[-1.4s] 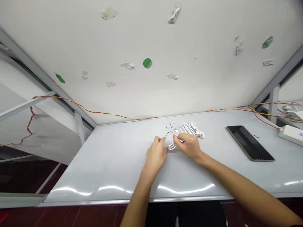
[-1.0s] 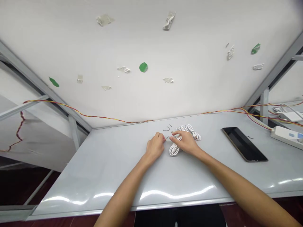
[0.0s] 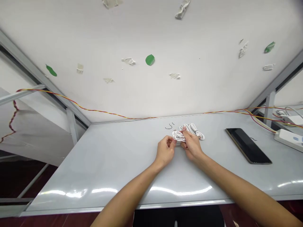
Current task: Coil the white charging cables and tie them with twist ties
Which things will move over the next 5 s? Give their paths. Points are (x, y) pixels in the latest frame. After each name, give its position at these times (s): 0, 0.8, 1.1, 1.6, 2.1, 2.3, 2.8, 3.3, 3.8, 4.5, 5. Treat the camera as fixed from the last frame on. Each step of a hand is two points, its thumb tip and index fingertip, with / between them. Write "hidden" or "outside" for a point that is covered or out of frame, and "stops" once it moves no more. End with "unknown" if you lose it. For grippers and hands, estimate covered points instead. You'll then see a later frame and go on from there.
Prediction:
white charging cable: (182, 136) (181, 137) (181, 137) (178, 137) (173, 134) (173, 134) (172, 135) (171, 133) (172, 134) (178, 138) (149, 133)
white charging cable: (189, 129) (189, 129) (189, 129) (189, 129) (189, 129) (189, 129) (189, 129) (189, 129) (189, 129) (189, 129) (183, 133)
black twist tie: (178, 140) hidden hidden hidden (174, 134) (174, 134) (171, 134) (171, 134) (172, 134) (176, 136) (159, 134)
left hand: (177, 140)/(176, 143) (177, 144)/(182, 144) (176, 143)/(182, 142) (176, 142)/(180, 141) (171, 137)/(175, 135) (172, 137)/(176, 135) (168, 139)/(170, 140) (169, 137)/(170, 139) (170, 135)/(172, 138) (178, 141)/(176, 144) (144, 134)/(147, 134)
right hand: (182, 128)/(180, 134) (180, 129)/(179, 138) (179, 130)/(178, 140) (178, 130)/(176, 137) (174, 132)/(171, 131) (174, 133)/(171, 131) (173, 137)/(168, 134) (172, 138)/(172, 135) (175, 137)/(172, 134) (177, 140)/(176, 136) (188, 127)/(189, 129)

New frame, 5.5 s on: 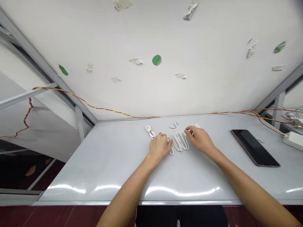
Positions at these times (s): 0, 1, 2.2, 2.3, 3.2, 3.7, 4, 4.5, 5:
white charging cable: (178, 142) (179, 149) (175, 158) (176, 158) (178, 143) (175, 139) (177, 148) (184, 148) (188, 142)
left hand: (171, 140)/(166, 141) (170, 144)/(170, 141) (112, 149)/(111, 151) (100, 150)/(97, 153) (180, 139)/(181, 142) (175, 143)/(175, 131) (185, 150)/(177, 134) (184, 145)/(182, 156) (172, 130)/(174, 132)

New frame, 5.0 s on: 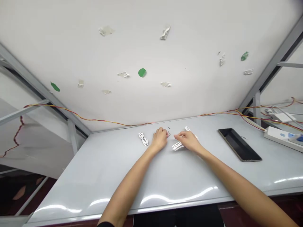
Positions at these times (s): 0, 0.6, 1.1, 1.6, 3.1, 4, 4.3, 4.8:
white charging cable: (179, 145) (175, 151) (174, 144) (173, 143) (171, 142) (166, 141) stops
black twist tie: (168, 133) (172, 143) (175, 144) (175, 144) hidden hidden hidden (167, 141)
left hand: (166, 135)/(168, 136) (169, 146)/(171, 148) (173, 150)/(176, 151) (175, 152)/(177, 150) (166, 145)/(169, 146) (167, 143)/(168, 143) (166, 143)/(167, 144) (164, 143)/(166, 145)
right hand: (175, 135)/(177, 141) (173, 138)/(173, 142) (174, 135)/(174, 143) (176, 134)/(173, 145) (170, 143)/(167, 145) (174, 145)/(166, 141) (175, 145)/(167, 140) (168, 146)/(165, 142)

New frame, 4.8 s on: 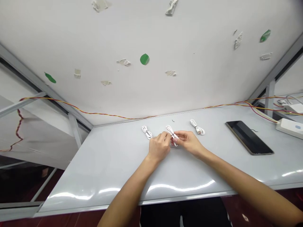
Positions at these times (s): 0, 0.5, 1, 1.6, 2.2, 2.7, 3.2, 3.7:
white charging cable: (147, 132) (147, 132) (147, 132) (147, 132) (149, 133) (159, 134) stops
white charging cable: (172, 135) (170, 142) (173, 142) (174, 141) (167, 132) stops
white charging cable: (197, 127) (197, 127) (197, 127) (197, 127) (194, 125) (172, 132) stops
black twist tie: (172, 135) (173, 138) (173, 142) (174, 141) (167, 131) stops
left hand: (168, 137)/(170, 139) (172, 144)/(172, 144) (173, 144)/(173, 146) (175, 143)/(174, 146) (155, 136)/(151, 130) (162, 148)/(155, 134) (166, 169)/(159, 149) (164, 167)/(159, 149)
right hand: (172, 139)/(169, 136) (178, 139)/(169, 140) (174, 135)/(169, 134) (175, 140)/(172, 142) (193, 126)/(196, 129) (185, 147)/(182, 134) (183, 166)/(180, 145) (181, 166)/(178, 145)

